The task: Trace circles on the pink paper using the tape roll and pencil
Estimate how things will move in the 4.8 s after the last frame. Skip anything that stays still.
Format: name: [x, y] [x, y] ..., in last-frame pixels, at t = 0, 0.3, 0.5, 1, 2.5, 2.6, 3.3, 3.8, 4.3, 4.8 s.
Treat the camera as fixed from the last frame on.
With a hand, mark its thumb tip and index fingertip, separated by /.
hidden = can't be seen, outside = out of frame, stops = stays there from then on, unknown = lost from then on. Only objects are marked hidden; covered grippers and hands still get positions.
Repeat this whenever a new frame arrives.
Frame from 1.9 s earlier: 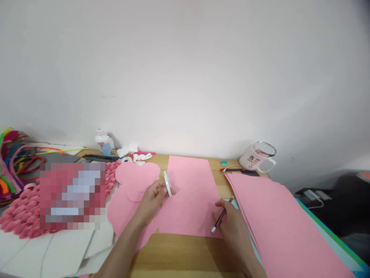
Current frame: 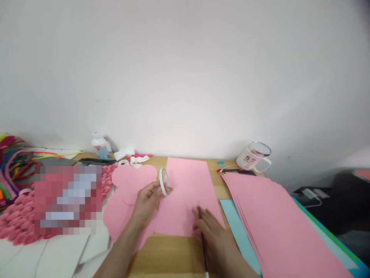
dark red pencil with white eraser: [203, 242] [204, 248] [205, 258] hidden [188, 184] [192, 182] [199, 175] [178, 159] [170, 161] [170, 162]
thin white tape roll: [165, 182] [159, 179] [165, 180] [175, 183] [174, 180] [174, 180] [174, 179] [173, 179] stops
pink paper sheet: [188, 195] [190, 204] [192, 219] hidden [188, 220] stops
left hand: [165, 186]/[166, 187] [159, 183]/[162, 183] [164, 189]/[170, 191] [172, 193]/[178, 193] [176, 189]/[183, 181] [177, 187]/[184, 181] [175, 187]/[182, 183] [174, 186]/[180, 182] [176, 188]/[180, 185] [177, 187]/[180, 182]
right hand: [204, 226]/[197, 229] [200, 245]/[198, 247] [205, 267]/[204, 272] unknown

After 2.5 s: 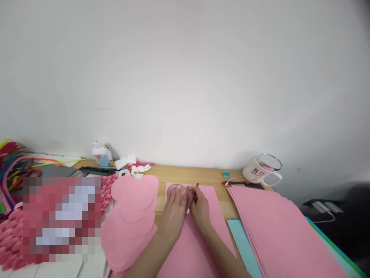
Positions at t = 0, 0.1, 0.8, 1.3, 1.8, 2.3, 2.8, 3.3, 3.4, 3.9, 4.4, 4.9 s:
dark red pencil with white eraser: [193, 198] [196, 197] [204, 189] [182, 170] [173, 172] [172, 173] [192, 173] [209, 190] [207, 194] [208, 207] [196, 222] [178, 227]
left hand: [180, 203]/[186, 195] [180, 201]/[187, 194] [178, 201]/[185, 196] [177, 201]/[183, 196] [179, 203]/[183, 199] [180, 201]/[184, 195] [178, 201]/[186, 196] [179, 200]/[186, 198] [178, 200]/[185, 200] [177, 200]/[183, 203] unknown
right hand: [190, 193]/[187, 191] [191, 191]/[189, 189] [196, 183]/[194, 188] [177, 171]/[179, 171] [170, 176]/[170, 172] [171, 176]/[170, 171] [188, 175]/[190, 173] [199, 190]/[201, 192] [199, 193]/[201, 195] [201, 203]/[197, 204] [192, 218]/[188, 215] [177, 221]/[171, 218]

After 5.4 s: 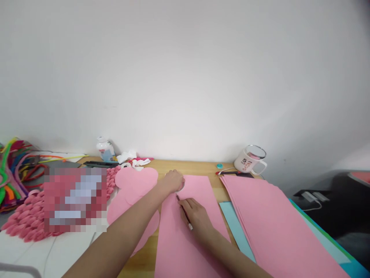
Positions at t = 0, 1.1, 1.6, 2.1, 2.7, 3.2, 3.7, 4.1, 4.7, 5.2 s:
dark red pencil with white eraser: [184, 212] [176, 211] [218, 209] [214, 210] [211, 213] [212, 211] [215, 174] [205, 168] [196, 166] [206, 168]
thin white tape roll: [176, 183] [176, 183] [174, 183] [187, 185] [194, 184] stops
left hand: [178, 184]/[180, 187] [178, 185]/[180, 187] [178, 193]/[184, 191] [194, 197]/[199, 192] [202, 197]/[206, 193] [196, 193]/[202, 187] [196, 192]/[201, 190] [193, 195]/[200, 189] stops
right hand: [187, 212]/[178, 210] [182, 213]/[174, 208] [219, 211]/[208, 204] [215, 214]/[206, 215] [211, 215]/[204, 217] [213, 215]/[204, 215] [209, 172]/[206, 174] [202, 165]/[202, 169] [194, 164]/[194, 169] [203, 166]/[202, 171]

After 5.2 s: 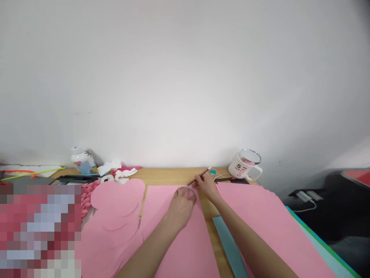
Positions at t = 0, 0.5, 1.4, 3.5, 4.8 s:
dark red pencil with white eraser: [199, 177] [212, 188] [214, 208] [173, 229] [173, 182]
right hand: [196, 174]/[194, 180] [208, 185]/[208, 192] [209, 204]/[209, 211] [179, 224]/[173, 227] [175, 185]/[170, 183]

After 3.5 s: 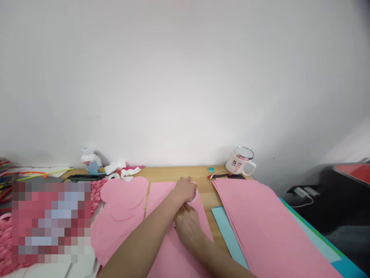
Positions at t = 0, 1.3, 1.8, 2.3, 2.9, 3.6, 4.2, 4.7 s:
dark red pencil with white eraser: [176, 220] [175, 178] [176, 173] [198, 172] [195, 181] stops
thin white tape roll: [188, 192] hidden [186, 192] [187, 192] [186, 192] [190, 194] [189, 213] [191, 213]
right hand: [181, 216]/[175, 218] [176, 180]/[171, 178] [177, 174]/[174, 173] [198, 172]/[196, 171] [194, 183]/[194, 188] [192, 179]/[193, 183] stops

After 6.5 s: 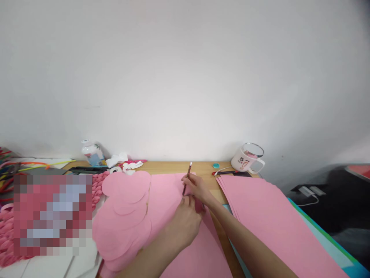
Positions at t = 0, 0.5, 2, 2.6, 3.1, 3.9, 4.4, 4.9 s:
dark red pencil with white eraser: [187, 180] [205, 181] [230, 235] [206, 252] [229, 247] [186, 245] [216, 253] [199, 176]
left hand: [195, 220]/[202, 211] [194, 220]/[200, 214] [192, 215]/[199, 213] [196, 215]/[199, 214] [196, 214]/[198, 215] [194, 214]/[202, 210] [195, 214]/[202, 211] [193, 228]/[202, 205]
right hand: [184, 178]/[184, 183] [200, 178]/[202, 185] [218, 222]/[216, 230] [199, 244]/[191, 237] [216, 239]/[211, 237] [189, 230]/[183, 239] [208, 240]/[203, 236] [193, 179]/[193, 182]

